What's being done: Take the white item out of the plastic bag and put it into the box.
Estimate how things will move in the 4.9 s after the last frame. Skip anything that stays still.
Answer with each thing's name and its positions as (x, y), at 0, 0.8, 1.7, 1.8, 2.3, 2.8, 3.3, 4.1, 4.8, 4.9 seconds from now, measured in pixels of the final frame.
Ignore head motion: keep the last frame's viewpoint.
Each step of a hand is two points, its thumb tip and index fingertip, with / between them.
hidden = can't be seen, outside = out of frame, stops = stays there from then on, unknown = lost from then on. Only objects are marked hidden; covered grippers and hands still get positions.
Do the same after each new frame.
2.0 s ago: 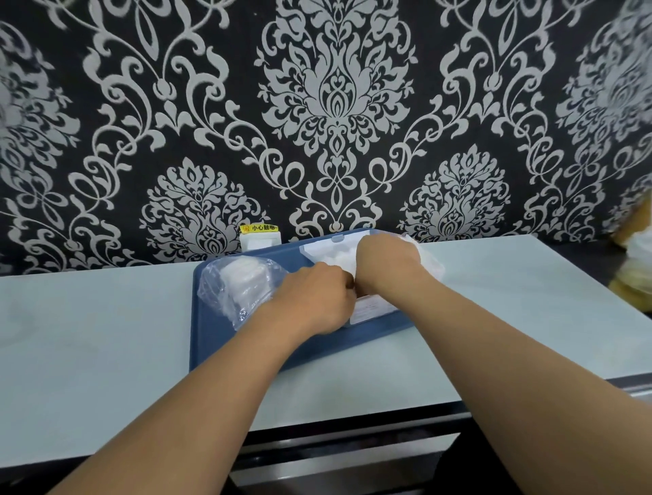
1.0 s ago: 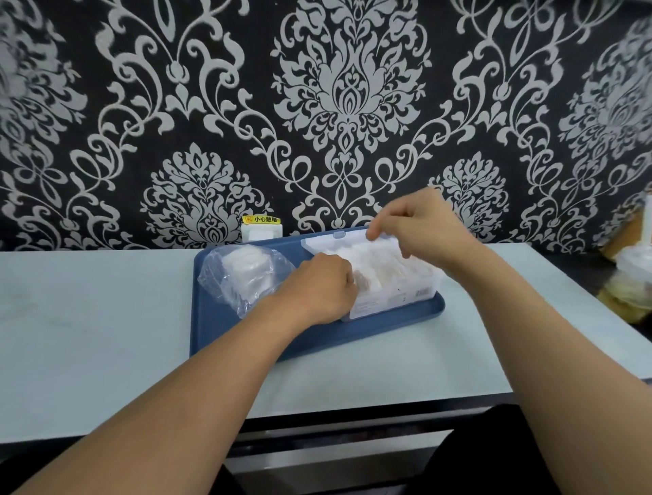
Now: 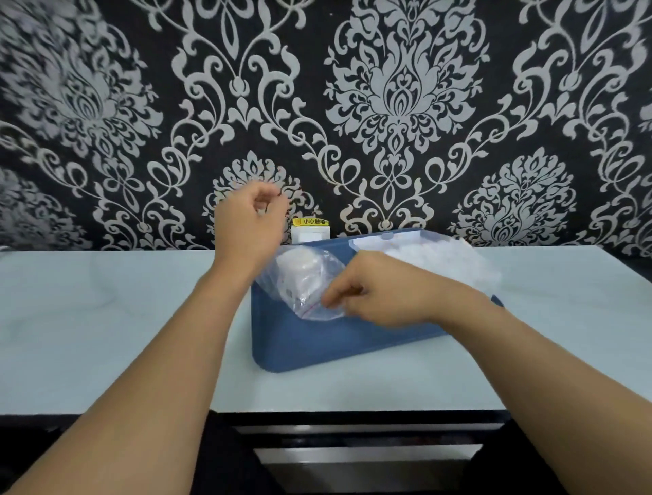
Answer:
clear plastic zip bag: (303, 283) (304, 270) (311, 268) (311, 268) (312, 273) (312, 261) stops
translucent plastic box with lid: (438, 267) (438, 267) (438, 267) (438, 267) (438, 267) (438, 267) (438, 267) (438, 267) (438, 267) (446, 283)
stack of white cotton pads: (301, 269) (309, 277) (310, 277) (309, 277) (317, 274) (392, 230) (429, 241) (426, 230) (397, 259) (395, 270)
left hand: (285, 194)/(290, 194) (276, 262)/(288, 264) (286, 256)/(293, 261) (282, 258)/(288, 264) (294, 245)/(288, 261) (284, 199)/(271, 219) (440, 246)/(446, 204) (404, 243)/(395, 214) (389, 271)/(388, 254) (401, 285)/(393, 263)
right hand: (347, 304)/(328, 308) (323, 279)/(310, 260) (328, 271)/(321, 262) (330, 271)/(324, 265) (325, 292)/(338, 292) (387, 228)/(380, 217) (430, 202)/(415, 221) (418, 215)/(411, 225) (394, 272)/(420, 284) (406, 279)/(416, 281)

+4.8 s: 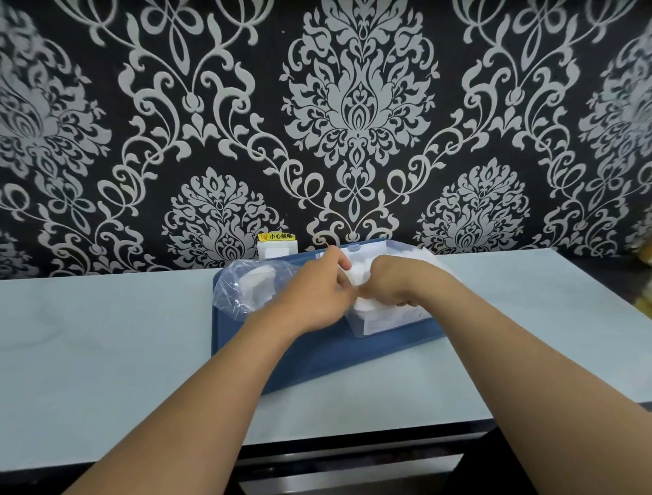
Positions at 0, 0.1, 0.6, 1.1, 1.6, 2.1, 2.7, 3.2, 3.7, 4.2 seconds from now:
clear plastic zip bag: (252, 288) (252, 288) (252, 288) (252, 288) (252, 288) (252, 288) (251, 291) (269, 295) (276, 284) (251, 301)
translucent plastic box with lid: (395, 304) (397, 302) (397, 305) (390, 298) (382, 296) (387, 302) stops
stack of white cotton pads: (360, 274) (359, 284) (367, 287) (374, 288) hidden hidden hidden hidden hidden hidden
stack of white cotton pads: (257, 283) (257, 283) (257, 283) (257, 283) (257, 283) (257, 283) (260, 288) (279, 301) (306, 244) (350, 236)
left hand: (352, 286)/(350, 269) (365, 300)/(356, 278) (362, 292)/(360, 305) (357, 291)/(348, 308) (354, 294)/(349, 305) (359, 276)/(350, 283) (242, 279)/(255, 291) (255, 285)/(267, 286) (226, 259)/(234, 265) (334, 186)/(347, 212)
right hand: (358, 286)/(383, 298) (371, 293)/(380, 295) (376, 298)/(384, 299) (370, 261)/(369, 256) (378, 304)/(383, 317) (370, 291)/(349, 304) (280, 288)/(272, 287) (287, 305)/(264, 288) (309, 240)/(309, 239) (347, 237)/(334, 224)

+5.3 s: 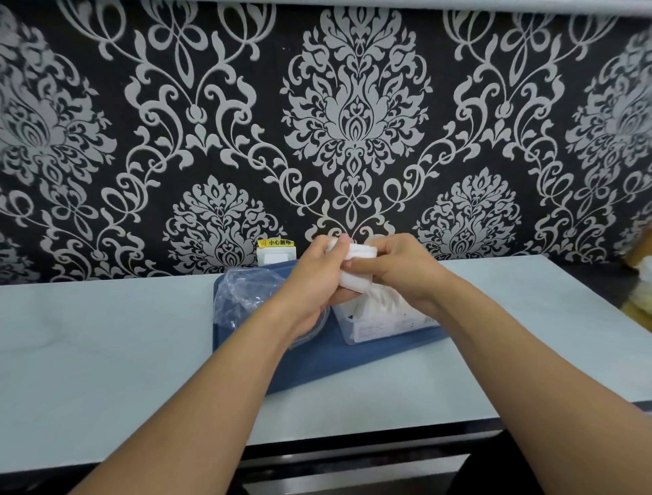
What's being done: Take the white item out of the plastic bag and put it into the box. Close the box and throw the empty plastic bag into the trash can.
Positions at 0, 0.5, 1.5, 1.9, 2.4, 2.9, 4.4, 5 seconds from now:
translucent plastic box with lid: (389, 311) (389, 311) (391, 313) (391, 321) (381, 315) (377, 310) (369, 300) (366, 297)
stack of white cotton pads: (354, 263) (361, 290) (348, 288) (340, 291) (337, 299) hidden hidden hidden
left hand: (347, 236)/(355, 247) (326, 281)/(337, 267) (336, 296)/(346, 278) (331, 297)/(340, 272) (318, 294)/(334, 273) (369, 270)/(351, 255) (338, 255)/(345, 265) (357, 281)/(354, 259)
right hand: (346, 267)/(345, 266) (355, 283)/(349, 286) (355, 302)/(364, 306) (347, 311)/(360, 319) (343, 291)/(345, 305) (353, 276)/(344, 262) (406, 257)/(395, 266) (371, 276)/(363, 259)

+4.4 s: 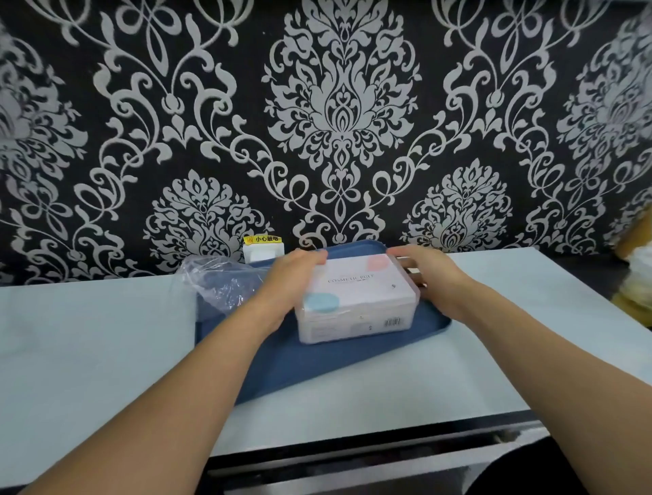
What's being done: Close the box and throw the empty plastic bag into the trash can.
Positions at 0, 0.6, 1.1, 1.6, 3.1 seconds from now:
clear plastic zip bag: (224, 283) (224, 283) (224, 283) (224, 283) (145, 274)
translucent plastic box with lid: (357, 298) (354, 295) (343, 280) (332, 281) (327, 283)
left hand: (325, 251)/(333, 261) (345, 278)/(342, 255) (334, 268)/(336, 246) (317, 275)/(310, 251) (147, 303)/(141, 264)
right hand: (396, 252)/(385, 261) (359, 272)/(352, 255) (342, 266)/(336, 247) (327, 263)/(327, 243) (193, 252)/(195, 265)

